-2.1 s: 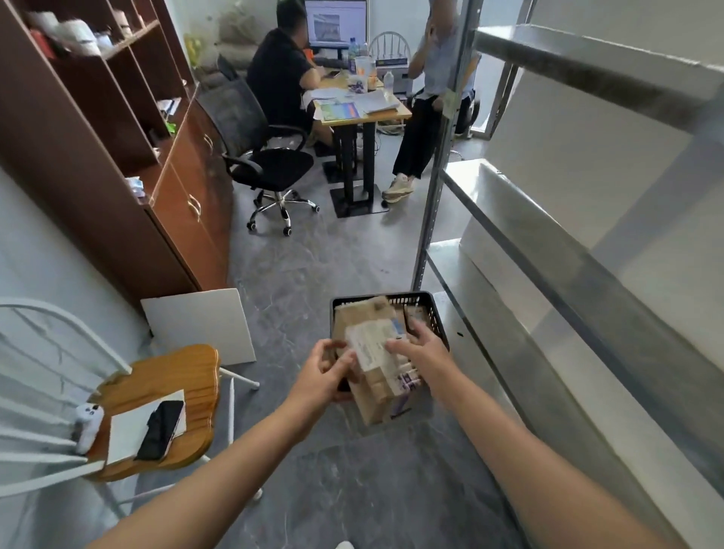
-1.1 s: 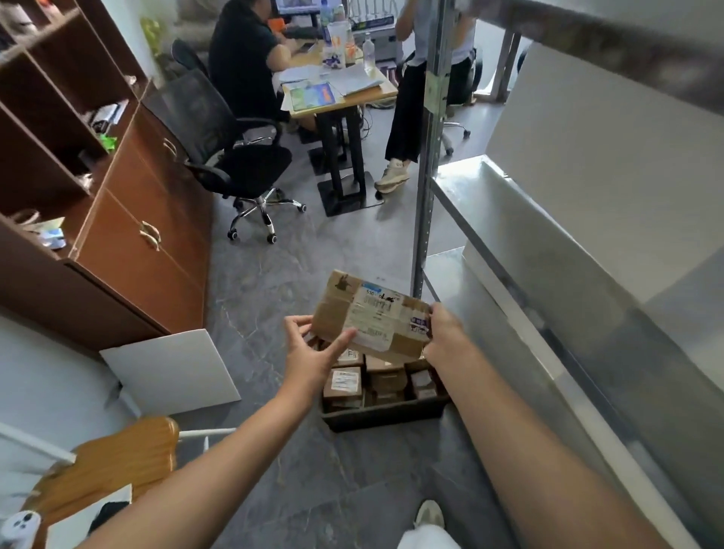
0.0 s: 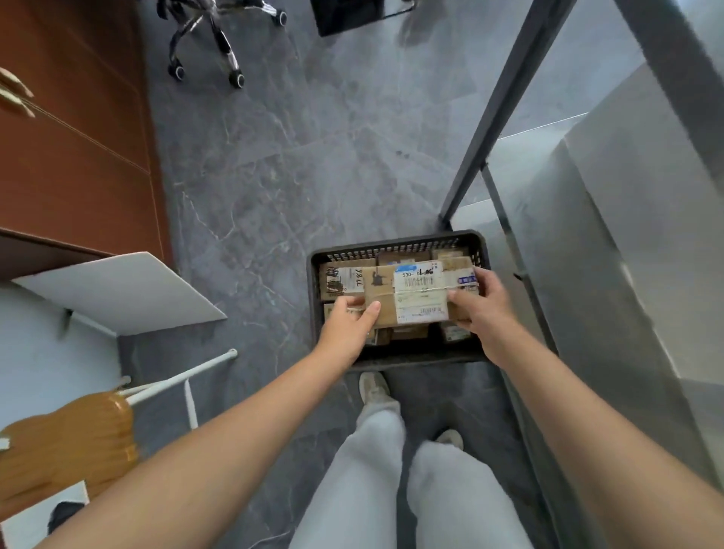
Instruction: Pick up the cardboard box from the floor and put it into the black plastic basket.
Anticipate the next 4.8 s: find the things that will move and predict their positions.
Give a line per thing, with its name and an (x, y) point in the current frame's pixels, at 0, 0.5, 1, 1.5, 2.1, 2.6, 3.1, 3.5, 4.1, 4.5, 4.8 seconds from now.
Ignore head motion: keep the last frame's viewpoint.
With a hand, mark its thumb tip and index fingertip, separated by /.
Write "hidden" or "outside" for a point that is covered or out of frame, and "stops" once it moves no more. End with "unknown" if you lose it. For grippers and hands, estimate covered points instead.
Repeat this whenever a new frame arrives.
taped cardboard box with white, blue and purple label: (419, 293) (421, 323) (416, 335) (411, 331) (414, 332) (414, 332) hidden hidden hidden hidden hidden
left hand: (378, 302)/(367, 302) (395, 328)/(386, 322) (393, 346)/(388, 333) (387, 336)/(385, 335) (392, 302)/(388, 283) outside unknown
right hand: (450, 294)/(462, 270) (444, 327)/(449, 312) (437, 341)/(432, 332) (432, 327)/(433, 331) (424, 312)/(447, 297) outside unknown

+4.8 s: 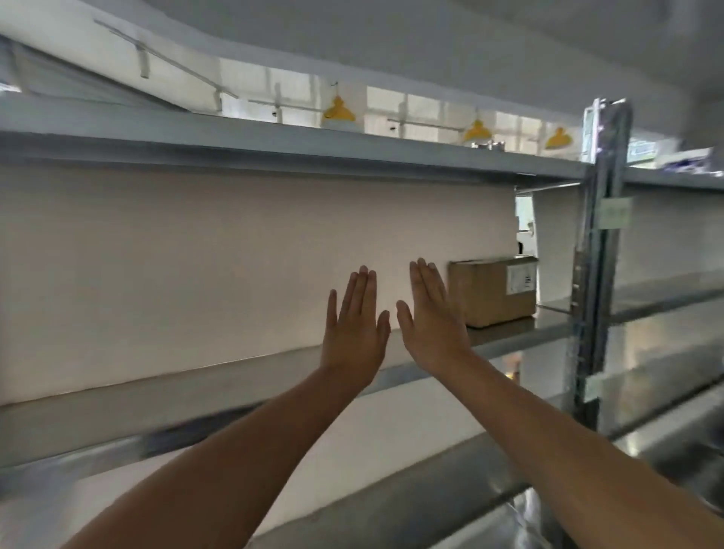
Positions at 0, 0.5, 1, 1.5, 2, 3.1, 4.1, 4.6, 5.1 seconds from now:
left hand: (382, 308)/(368, 271) (544, 326)/(535, 287) (575, 348)/(571, 311) (671, 400)/(676, 362) outside outside outside outside/(713, 527) outside
right hand: (401, 298)/(416, 259) (568, 318)/(592, 280) (606, 347)/(636, 313) outside outside outside outside outside outside

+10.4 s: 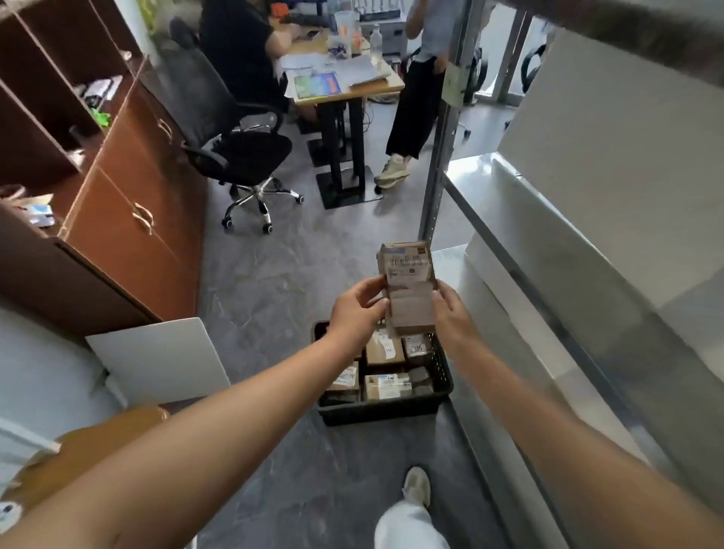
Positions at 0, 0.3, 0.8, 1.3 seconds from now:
small narrow cardboard box with white labels: (408, 286) (434, 293) (430, 351) (420, 372)
left hand: (387, 302)/(387, 276) (418, 301)/(418, 287) (414, 350)/(416, 348) (413, 376)/(412, 368)
right hand: (435, 288)/(424, 277) (448, 303)/(447, 291) (433, 362)/(440, 344) (423, 379)/(429, 364)

